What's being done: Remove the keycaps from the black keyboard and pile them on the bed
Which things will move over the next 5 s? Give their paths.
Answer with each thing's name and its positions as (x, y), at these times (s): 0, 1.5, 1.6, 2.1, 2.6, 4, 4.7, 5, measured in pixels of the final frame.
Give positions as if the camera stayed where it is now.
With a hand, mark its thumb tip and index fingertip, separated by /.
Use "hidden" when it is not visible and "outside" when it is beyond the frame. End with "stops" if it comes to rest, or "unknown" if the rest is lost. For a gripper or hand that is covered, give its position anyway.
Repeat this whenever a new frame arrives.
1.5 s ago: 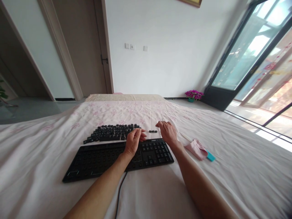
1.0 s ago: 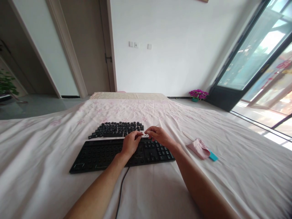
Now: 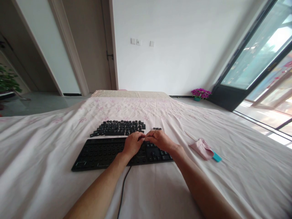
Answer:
black keycap: hidden hidden hidden hidden (148, 132) (155, 134) stops
left hand: (144, 138)/(146, 138) (149, 140)/(147, 143) (149, 141)/(148, 142) (144, 138)/(145, 131) (144, 139)/(146, 130) (146, 146)/(149, 144) stops
right hand: (146, 138)/(146, 140) (150, 137)/(148, 142) (150, 136)/(147, 141) (152, 133)/(148, 133) (151, 132)/(151, 132) (158, 132)/(156, 131) (157, 133)/(156, 132) (159, 134)/(159, 133)

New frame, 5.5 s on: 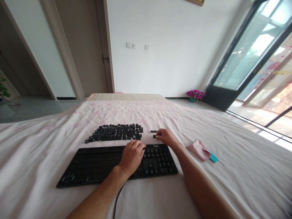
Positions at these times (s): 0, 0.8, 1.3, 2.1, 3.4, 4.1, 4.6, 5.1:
thin metal keycap puller: hidden hidden hidden hidden (150, 136) hidden hidden (152, 143)
left hand: (144, 150)/(146, 148) (144, 151)/(146, 148) (144, 151)/(147, 148) (144, 151)/(146, 149) (140, 147)/(144, 146) (146, 151)/(147, 150) (152, 150)/(150, 153) (145, 148)/(147, 140)
right hand: (157, 138)/(157, 136) (156, 136)/(155, 135) (157, 136)/(156, 136) (154, 133)/(154, 134) (148, 137)/(147, 142) (149, 145)/(147, 151) (153, 145)/(151, 152) (155, 142)/(149, 140)

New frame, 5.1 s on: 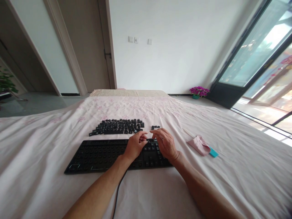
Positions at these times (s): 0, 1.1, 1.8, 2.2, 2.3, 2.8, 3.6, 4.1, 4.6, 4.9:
thin metal keycap puller: (153, 136) hidden (162, 126) (159, 133) (156, 134) (151, 136) hidden hidden (155, 136) (157, 137)
left hand: (146, 142)/(148, 134) (145, 141)/(148, 136) (146, 142)/(150, 139) (146, 142)/(150, 140) (147, 143)/(151, 140) (149, 142)/(148, 145) (153, 144)/(150, 146) (153, 143)/(152, 144) (150, 142)/(149, 130) (150, 142)/(149, 130)
right hand: (156, 135)/(150, 133) (159, 129)/(159, 129) (162, 122)/(159, 127) (158, 130)/(153, 136) (157, 133)/(153, 140) (148, 139)/(145, 144) (153, 138)/(150, 144) (158, 138)/(152, 143) (155, 137)/(153, 136) (154, 139)/(154, 139)

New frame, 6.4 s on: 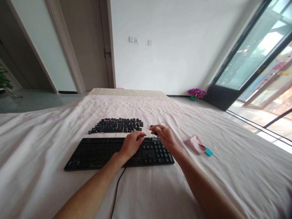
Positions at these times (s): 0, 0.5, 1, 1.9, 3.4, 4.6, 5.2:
left hand: (143, 138)/(146, 136) (142, 142)/(144, 143) (145, 145)/(143, 148) (148, 147)/(146, 148) (142, 141)/(143, 133) (142, 145)/(146, 141) (145, 147)/(146, 148)
right hand: (155, 127)/(150, 131) (143, 141)/(141, 146) (143, 143)/(141, 147) (150, 141)/(146, 148) (153, 128)/(154, 130) (149, 135)/(148, 141) (144, 143)/(145, 146)

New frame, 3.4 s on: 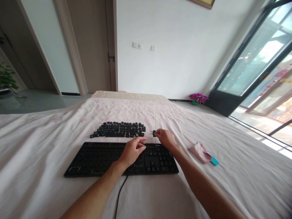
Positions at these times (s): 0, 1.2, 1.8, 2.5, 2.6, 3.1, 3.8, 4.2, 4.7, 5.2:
thin metal keycap puller: hidden (155, 147) hidden hidden hidden hidden (156, 140) (159, 139) (163, 138) (167, 137)
black keycap: hidden hidden hidden hidden hidden hidden (151, 144) (159, 136) stops
left hand: (145, 147)/(146, 139) (146, 151)/(150, 148) (149, 154)/(149, 155) (154, 152)/(150, 154) (155, 152)/(151, 155) (151, 152)/(151, 149) (149, 146)/(147, 138) (147, 148)/(150, 143) unknown
right hand: (157, 134)/(157, 135) (153, 141)/(152, 147) (148, 149)/(148, 152) (150, 148)/(152, 154) (152, 148)/(153, 154) (156, 145)/(151, 148) (154, 142)/(154, 142) (162, 136)/(162, 136) (159, 135)/(160, 136) (163, 133)/(160, 138)

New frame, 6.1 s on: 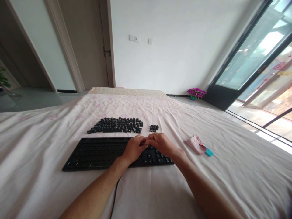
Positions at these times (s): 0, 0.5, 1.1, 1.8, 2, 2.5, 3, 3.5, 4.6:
left hand: (147, 145)/(148, 145) (148, 145)/(148, 146) (147, 147)/(151, 145) (155, 146)/(153, 146) (152, 146)/(153, 141) (147, 141)/(150, 140) (148, 143)/(152, 142) (151, 142)/(152, 142) (151, 141)/(151, 143)
right hand: (147, 142)/(147, 145) (147, 143)/(147, 147) (154, 141)/(152, 146) (158, 137)/(154, 145) (162, 136)/(155, 143) (155, 142)/(154, 143) (155, 145)/(155, 144) (154, 141)/(150, 139) (155, 142)/(153, 142)

